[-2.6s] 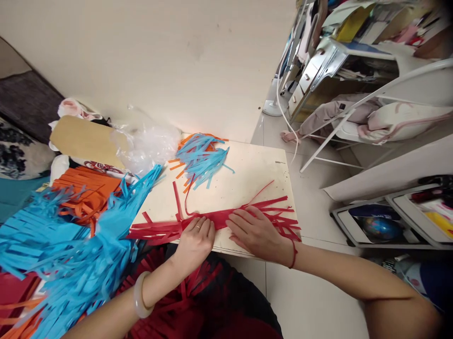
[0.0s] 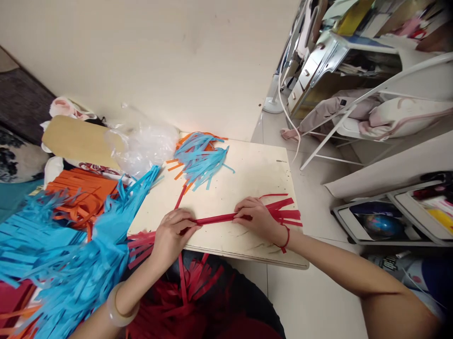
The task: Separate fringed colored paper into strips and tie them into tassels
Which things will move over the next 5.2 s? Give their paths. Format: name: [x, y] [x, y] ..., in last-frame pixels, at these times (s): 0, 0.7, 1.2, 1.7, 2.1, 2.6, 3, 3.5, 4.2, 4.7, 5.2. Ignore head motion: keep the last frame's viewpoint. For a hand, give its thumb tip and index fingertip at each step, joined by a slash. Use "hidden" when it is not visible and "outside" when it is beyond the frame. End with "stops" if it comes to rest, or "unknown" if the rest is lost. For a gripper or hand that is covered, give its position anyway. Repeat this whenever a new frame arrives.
red fringed paper sheet: [215, 218] [215, 220] [217, 219] [217, 219] [215, 219] [213, 219] [211, 218] [215, 217] [211, 224] [209, 238] [200, 223]
left hand: [198, 225]/[197, 227] [200, 223]/[208, 219] [209, 221]/[211, 224] [200, 229]/[209, 222] [199, 224]/[199, 225] [198, 221]/[196, 225] [201, 226]/[209, 221] [206, 218]/[210, 219] [199, 229]/[207, 223] [198, 240]/[219, 229] [188, 206]/[196, 201]
right hand: [233, 219]/[237, 221] [230, 217]/[219, 213] [225, 220]/[225, 218] [228, 219]/[227, 220] [230, 214]/[231, 218] [229, 210]/[233, 214] [225, 219]/[217, 217] [220, 217]/[222, 217] [217, 234]/[216, 223] [210, 243]/[216, 253] [197, 230]/[196, 229]

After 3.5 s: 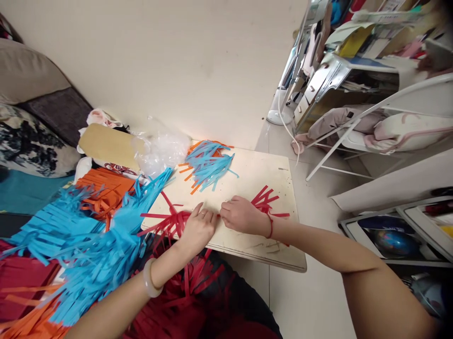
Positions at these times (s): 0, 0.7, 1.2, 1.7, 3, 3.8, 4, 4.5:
red fringed paper sheet: [219, 216] [215, 220] [213, 228] [206, 214] [190, 215] [173, 225] [179, 225] [197, 234]
left hand: [211, 216]/[214, 218] [205, 223]/[211, 219] [203, 230]/[222, 221] [197, 199]/[204, 196] [162, 191]/[168, 194] [150, 198]/[159, 201] [167, 200]/[173, 204] [193, 213]/[199, 210]
right hand: [223, 216]/[225, 216] [220, 228]/[219, 219] [213, 231]/[218, 243] [203, 219]/[202, 219] [173, 204]/[174, 207] [154, 151]/[156, 150] [172, 190]/[169, 186] [197, 208]/[195, 203]

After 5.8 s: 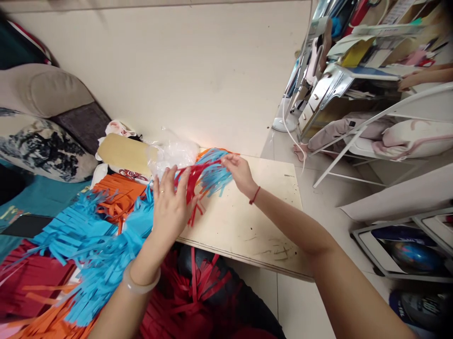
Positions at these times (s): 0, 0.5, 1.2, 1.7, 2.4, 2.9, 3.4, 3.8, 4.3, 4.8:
red fringed paper sheet: [195, 181] [204, 170] stops
red fringed paper sheet: hidden hidden hidden [191, 274] [209, 251] [218, 220] [210, 203] [231, 219] [226, 223] [225, 220]
stack of red fringed paper: [188, 304] [182, 305] [187, 296] [190, 277] [189, 297] [188, 309] stops
left hand: [199, 194]/[192, 174] outside [170, 289]/[179, 284] [179, 276]/[184, 264] unknown
right hand: [222, 158]/[220, 161] [225, 199]/[220, 195] [203, 321]/[197, 284] [197, 269]/[205, 262] [221, 216]/[222, 227] [230, 195]/[224, 201] [230, 187]/[210, 203] [264, 210]/[258, 191] [244, 236]/[230, 232] [237, 210]/[240, 216]

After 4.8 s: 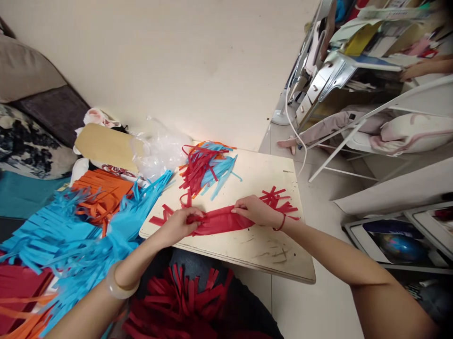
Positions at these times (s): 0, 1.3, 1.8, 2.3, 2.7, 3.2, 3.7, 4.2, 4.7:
red fringed paper sheet: [219, 220] [225, 220] [225, 216] [228, 215] [225, 217] [225, 217] [217, 215] [221, 213] [222, 213]
left hand: [201, 223]/[204, 221] [214, 241]/[228, 223] [215, 233]/[225, 220] [217, 226]/[222, 222] [216, 226]/[222, 222] [214, 228]/[219, 221] [201, 214]/[201, 219] [213, 223]/[216, 208] [217, 233]/[223, 219]
right hand: [233, 209]/[236, 215] [230, 210]/[236, 215] [235, 226]/[231, 221] [259, 213]/[255, 213] [239, 222]/[233, 220] [232, 222]/[231, 222] [231, 207]/[235, 213] [231, 208]/[236, 212] [237, 204]/[240, 208]

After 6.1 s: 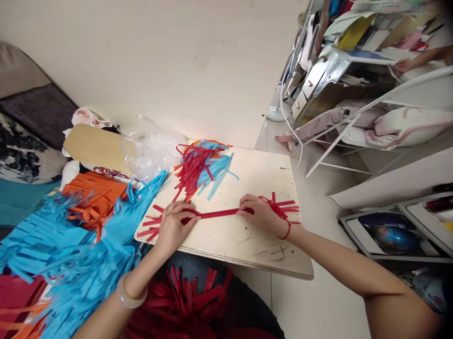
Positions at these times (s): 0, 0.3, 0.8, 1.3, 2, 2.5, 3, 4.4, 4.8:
red fringed paper sheet: [218, 213] [218, 213] [215, 213] [217, 211] [219, 215] [218, 215] [214, 216] [213, 251] [213, 244]
left hand: [198, 215]/[197, 218] [198, 213]/[196, 216] [204, 220]/[211, 217] [213, 212]/[212, 218] [203, 218]/[201, 221] [200, 217]/[196, 221] [200, 214]/[197, 217] [195, 208]/[193, 202] [180, 214]/[188, 207]
right hand: [239, 211]/[241, 214] [239, 207]/[242, 214] [236, 217]/[223, 214] [221, 212]/[223, 213] [236, 211]/[242, 215] [238, 210]/[241, 214] [237, 215]/[226, 215] [194, 235]/[192, 239] [187, 231]/[192, 238]

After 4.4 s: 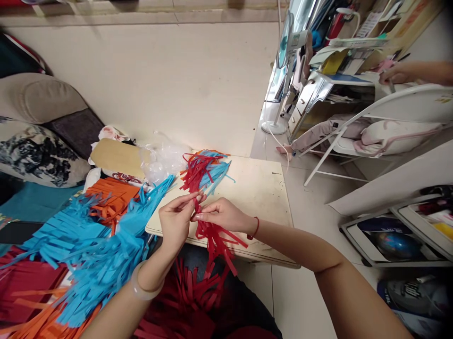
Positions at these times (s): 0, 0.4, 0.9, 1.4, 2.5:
red fringed paper sheet: [210, 232] [211, 226] [181, 226] [186, 227] [197, 222]
left hand: [197, 197]/[195, 193] [186, 199]/[192, 197] [155, 203]/[162, 211] [172, 203]/[179, 212] [203, 219]/[203, 208]

